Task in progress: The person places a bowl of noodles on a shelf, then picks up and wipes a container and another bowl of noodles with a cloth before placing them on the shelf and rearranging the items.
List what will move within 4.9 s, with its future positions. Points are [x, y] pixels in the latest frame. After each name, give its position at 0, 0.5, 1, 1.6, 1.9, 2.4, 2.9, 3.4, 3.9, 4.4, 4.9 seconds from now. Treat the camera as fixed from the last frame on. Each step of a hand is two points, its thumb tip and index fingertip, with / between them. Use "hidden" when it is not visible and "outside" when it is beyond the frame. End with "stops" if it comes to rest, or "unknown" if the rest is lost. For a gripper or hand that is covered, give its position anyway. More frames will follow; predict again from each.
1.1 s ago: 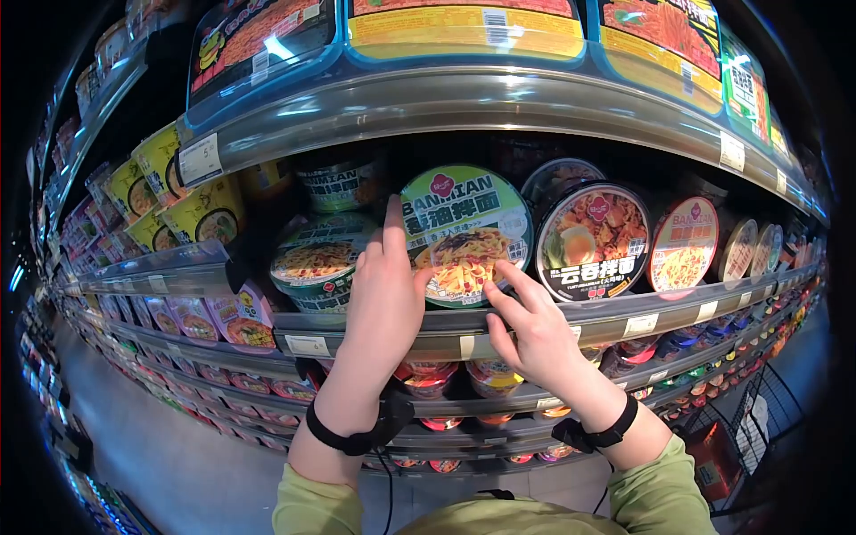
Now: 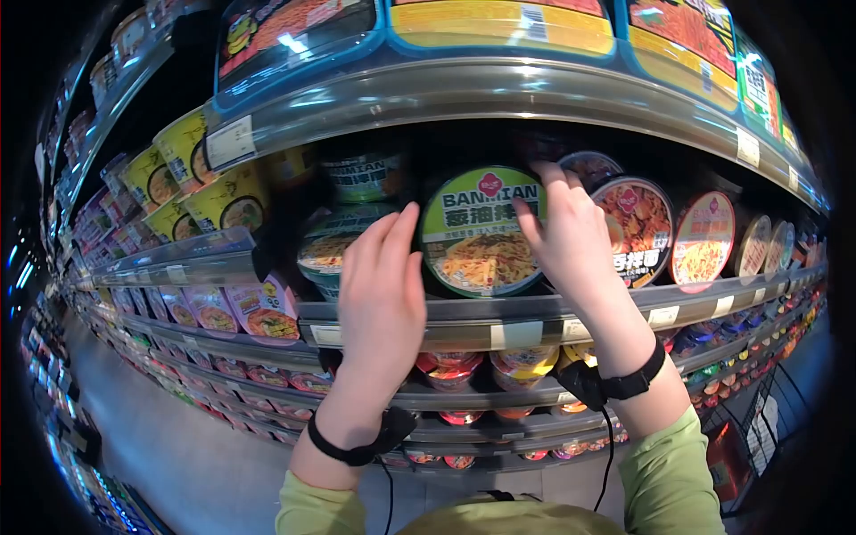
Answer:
green Banmian noodle bowl: [484, 231] [496, 229] [496, 229] [496, 229] [496, 229] [491, 236] [477, 242] [473, 249] [477, 236] [484, 239] [465, 241]
green Banmian noodle bowl: [345, 246] [342, 241] [331, 239] [332, 243] [324, 247] [335, 248] [335, 248] [335, 248] [331, 246] [349, 246] [349, 246]
left hand: [410, 261]/[410, 210] [343, 302]/[344, 273] [351, 326]/[341, 293] [363, 341]/[341, 292] [352, 344]/[336, 301] [333, 337]/[320, 299] [301, 291]/[286, 270] [311, 268]/[308, 275] [309, 285]/[303, 296] [293, 286]/[290, 275] [292, 284]/[291, 276]
right hand: [525, 201]/[541, 174] [421, 257]/[419, 226] [371, 228]/[382, 196] [383, 226]/[381, 184] [384, 214]/[381, 166] [468, 183]/[481, 165] [457, 197]/[476, 168] [435, 206]/[441, 175] [365, 225]/[375, 191] [491, 191]/[488, 142] [454, 201]/[466, 170]

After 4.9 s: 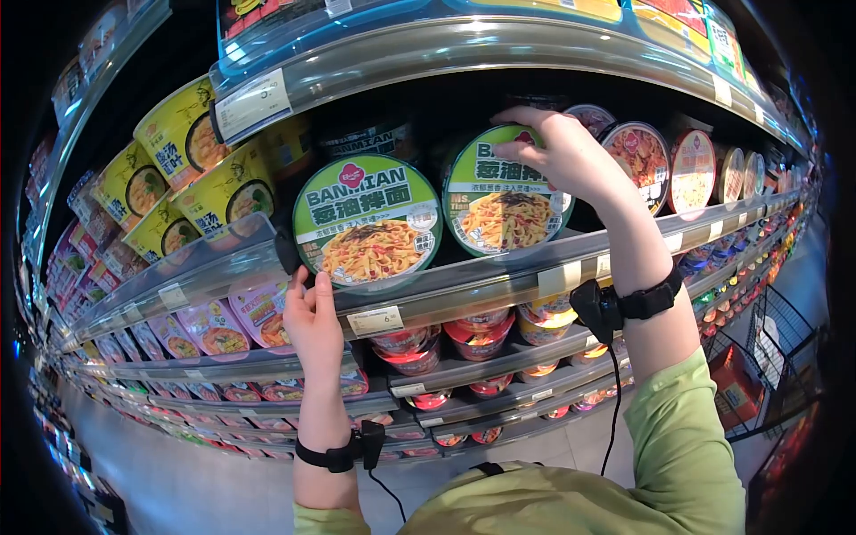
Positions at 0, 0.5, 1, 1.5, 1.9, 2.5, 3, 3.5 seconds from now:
green Banmian noodle bowl: [508, 191] [520, 191] [525, 189] [526, 188] [533, 186] stops
black wonton noodle bowl: [634, 170] [634, 170] [634, 170] [634, 170] [634, 170] [627, 176] [622, 175] [618, 175]
left hand: [320, 273]/[310, 267] [327, 278]/[316, 267] [333, 281]/[319, 266] [334, 269]/[315, 257] [331, 278]/[311, 261] [395, 339]/[370, 319] [436, 376]/[415, 360] [468, 383]/[449, 366]
right hand: [499, 151]/[500, 124] [511, 138]/[504, 104] [523, 138]/[512, 110] [515, 143]/[510, 112] [519, 184]/[508, 148] [665, 160]/[667, 140] [661, 160]/[662, 138] [660, 167]/[660, 140]

